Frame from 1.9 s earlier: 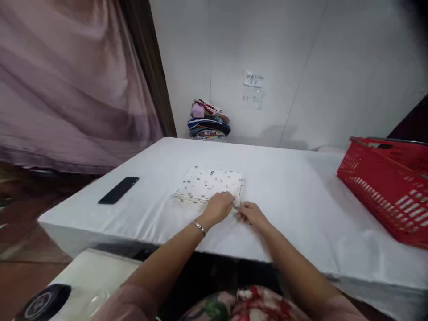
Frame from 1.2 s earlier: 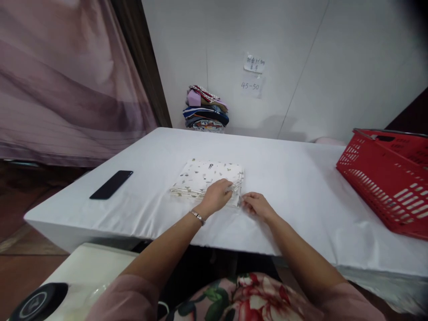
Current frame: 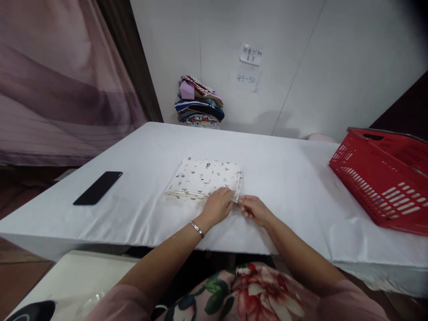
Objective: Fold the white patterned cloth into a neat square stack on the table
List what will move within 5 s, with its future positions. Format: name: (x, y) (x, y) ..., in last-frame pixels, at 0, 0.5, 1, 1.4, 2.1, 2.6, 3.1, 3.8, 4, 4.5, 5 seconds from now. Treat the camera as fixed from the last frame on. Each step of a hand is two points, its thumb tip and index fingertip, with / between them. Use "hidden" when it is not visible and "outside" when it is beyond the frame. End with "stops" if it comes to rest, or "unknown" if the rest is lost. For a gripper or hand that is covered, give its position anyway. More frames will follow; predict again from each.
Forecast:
left hand: (231, 203)/(237, 195) (229, 197)/(234, 190) (229, 198)/(236, 190) (230, 199)/(234, 191) (229, 194)/(234, 185) (229, 193)/(234, 184) (229, 197)/(234, 188) (226, 204)/(231, 186) (220, 192)/(227, 179) (212, 181)/(218, 167) (206, 174)/(213, 159)
right hand: (239, 200)/(241, 204) (236, 203)/(241, 206) (238, 201)/(241, 199) (238, 201)/(243, 197) (239, 200)/(241, 201) (236, 199)/(243, 199) (235, 204)/(241, 199) (238, 201)/(242, 195) (241, 197)/(241, 191) (241, 180)/(241, 172) (242, 178)/(238, 169)

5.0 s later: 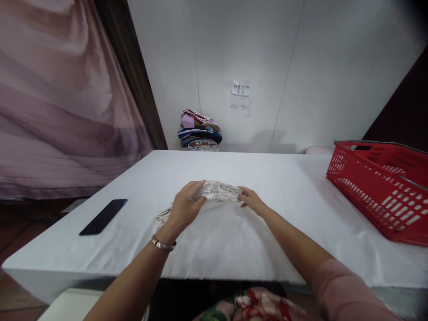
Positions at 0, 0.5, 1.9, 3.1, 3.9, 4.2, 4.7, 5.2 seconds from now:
folded white patterned cloth: (205, 195) (205, 193) (222, 128) (224, 204) stops
left hand: (202, 196)/(208, 182) (192, 186)/(198, 171) unknown
right hand: (238, 197)/(235, 189) (237, 199)/(235, 194) (245, 136)/(247, 123) (211, 185)/(211, 178) (203, 185)/(206, 179) (212, 185)/(212, 179) (210, 192)/(209, 184) (210, 192)/(209, 185)

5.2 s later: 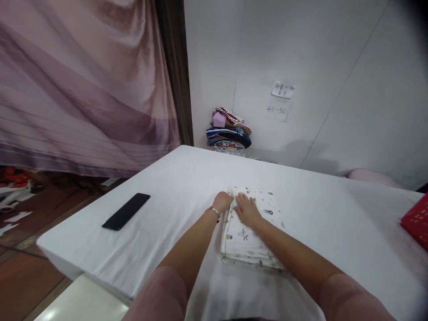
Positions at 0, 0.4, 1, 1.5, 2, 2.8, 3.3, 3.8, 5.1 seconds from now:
left hand: (231, 199)/(230, 202) (230, 194)/(227, 201) (228, 196)/(228, 200) (230, 214)/(228, 217) (233, 223)/(229, 224) (226, 224)/(225, 225) (226, 224)/(225, 226) (225, 223)/(225, 226) (229, 216)/(226, 220)
right hand: (237, 208)/(235, 197) (235, 208)/(231, 198) (232, 198)/(230, 190) (237, 205)/(230, 202) (234, 202)/(232, 205) (231, 200)/(228, 193) (227, 199)/(226, 191) (225, 202)/(227, 193) (265, 267)/(262, 244)

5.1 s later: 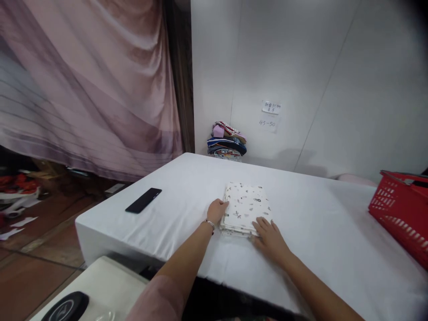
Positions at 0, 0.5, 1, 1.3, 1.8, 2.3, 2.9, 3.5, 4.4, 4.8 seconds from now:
left hand: (227, 203)/(224, 207) (230, 198)/(225, 202) (228, 197)/(224, 201) (228, 197)/(225, 200) (231, 196)/(227, 197) (228, 197)/(226, 201) (229, 208)/(224, 214) (226, 218)/(220, 223) (230, 208)/(225, 211) (225, 208)/(224, 212)
right hand: (254, 236)/(253, 222) (255, 239)/(252, 223) (256, 239)/(252, 223) (256, 239)/(252, 223) (255, 239)/(252, 223) (256, 239)/(253, 223) (256, 239)/(253, 223) (260, 239)/(255, 226) (261, 216)/(261, 208) (266, 215)/(266, 209)

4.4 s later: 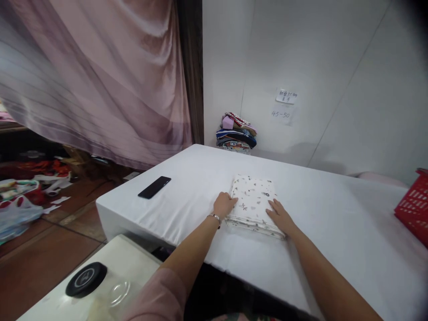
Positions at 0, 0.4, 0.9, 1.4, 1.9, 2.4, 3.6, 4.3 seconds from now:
left hand: (236, 199)/(231, 203) (231, 199)/(230, 203) (232, 193)/(231, 197) (232, 193)/(231, 196) (231, 194)/(230, 197) (232, 193)/(231, 197) (241, 219)/(243, 216) (241, 218)/(242, 221)
right hand: (268, 209)/(268, 201) (273, 209)/(273, 203) (273, 209)/(272, 203) (260, 185)/(261, 176) (243, 183)/(246, 176) (236, 188)/(237, 181) (282, 228)/(275, 224) (287, 229)/(278, 224)

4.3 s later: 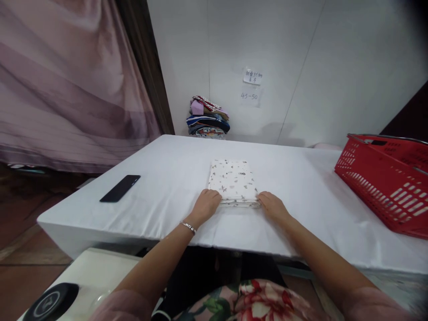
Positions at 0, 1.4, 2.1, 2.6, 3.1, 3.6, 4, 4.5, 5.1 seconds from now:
folded white patterned cloth: (232, 182) (247, 188) (250, 188) (250, 189) (240, 184) (241, 179) stops
left hand: (220, 199)/(222, 202) (235, 200)/(236, 197) (224, 176)/(224, 175) (226, 172)/(220, 170) (217, 173)/(212, 174) (216, 178)/(216, 175) (217, 182)/(217, 186) stops
right hand: (261, 200)/(254, 197) (264, 178)/(262, 170) (253, 186)/(251, 180) (259, 176)/(263, 173) (250, 169)/(249, 164) (241, 194)/(240, 196) (243, 192)/(240, 196) (241, 198)/(240, 199) (242, 199)/(240, 201)

